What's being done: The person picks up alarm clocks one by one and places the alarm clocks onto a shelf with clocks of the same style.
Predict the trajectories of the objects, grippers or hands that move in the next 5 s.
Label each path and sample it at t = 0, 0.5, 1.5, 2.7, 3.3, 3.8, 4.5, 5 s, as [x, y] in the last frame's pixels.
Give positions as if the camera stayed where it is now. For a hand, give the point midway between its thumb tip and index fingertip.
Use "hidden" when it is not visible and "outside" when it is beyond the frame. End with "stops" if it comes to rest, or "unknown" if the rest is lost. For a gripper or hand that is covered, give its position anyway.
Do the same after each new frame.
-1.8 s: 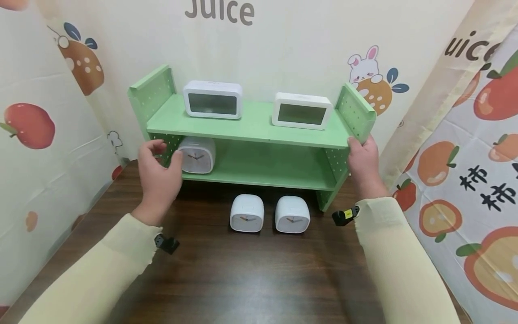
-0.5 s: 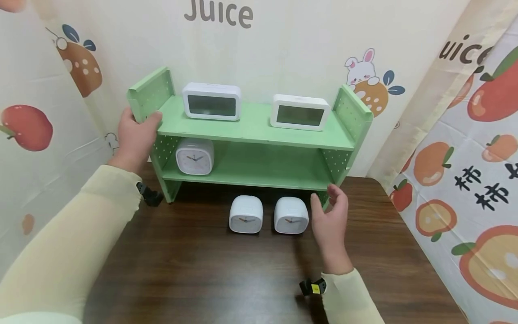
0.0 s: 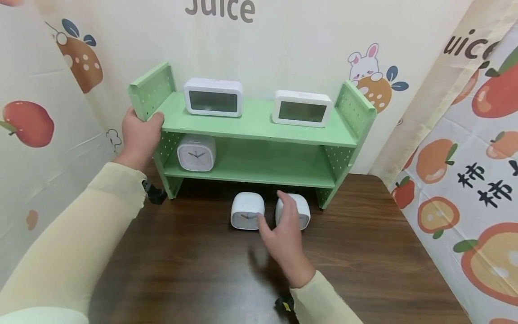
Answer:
white square analog alarm clock: [248, 212] [248, 212] [246, 209] [246, 202] [252, 182] [255, 167] [252, 159] [251, 157]
right hand: [269, 203] [250, 205] [245, 208] [245, 199] [251, 180] [255, 163] [251, 153] [249, 151]

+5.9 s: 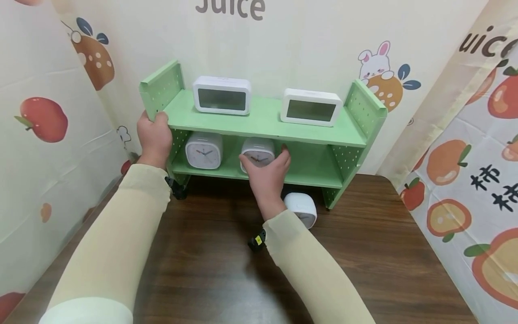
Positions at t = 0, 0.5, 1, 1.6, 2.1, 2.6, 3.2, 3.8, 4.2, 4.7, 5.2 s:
white square analog alarm clock: [300, 211] [300, 211] [300, 211] [300, 211] [300, 211] [298, 211] [299, 210] [304, 205] [309, 199] [316, 187] [316, 173]
right hand: [264, 150] [295, 155] [309, 178] [312, 198] [305, 203] [301, 208] [300, 207] [306, 202] [311, 196] [318, 183] [318, 167]

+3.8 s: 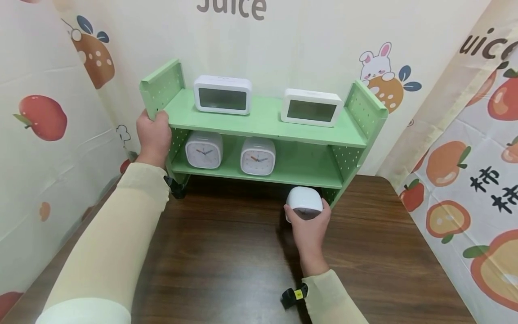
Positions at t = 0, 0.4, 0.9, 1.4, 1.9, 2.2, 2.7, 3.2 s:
white square analog alarm clock: [304, 205] [310, 200] [316, 187] [317, 173] [312, 163] stops
right hand: [306, 202] [312, 197] [319, 184] [319, 167] [314, 155] stops

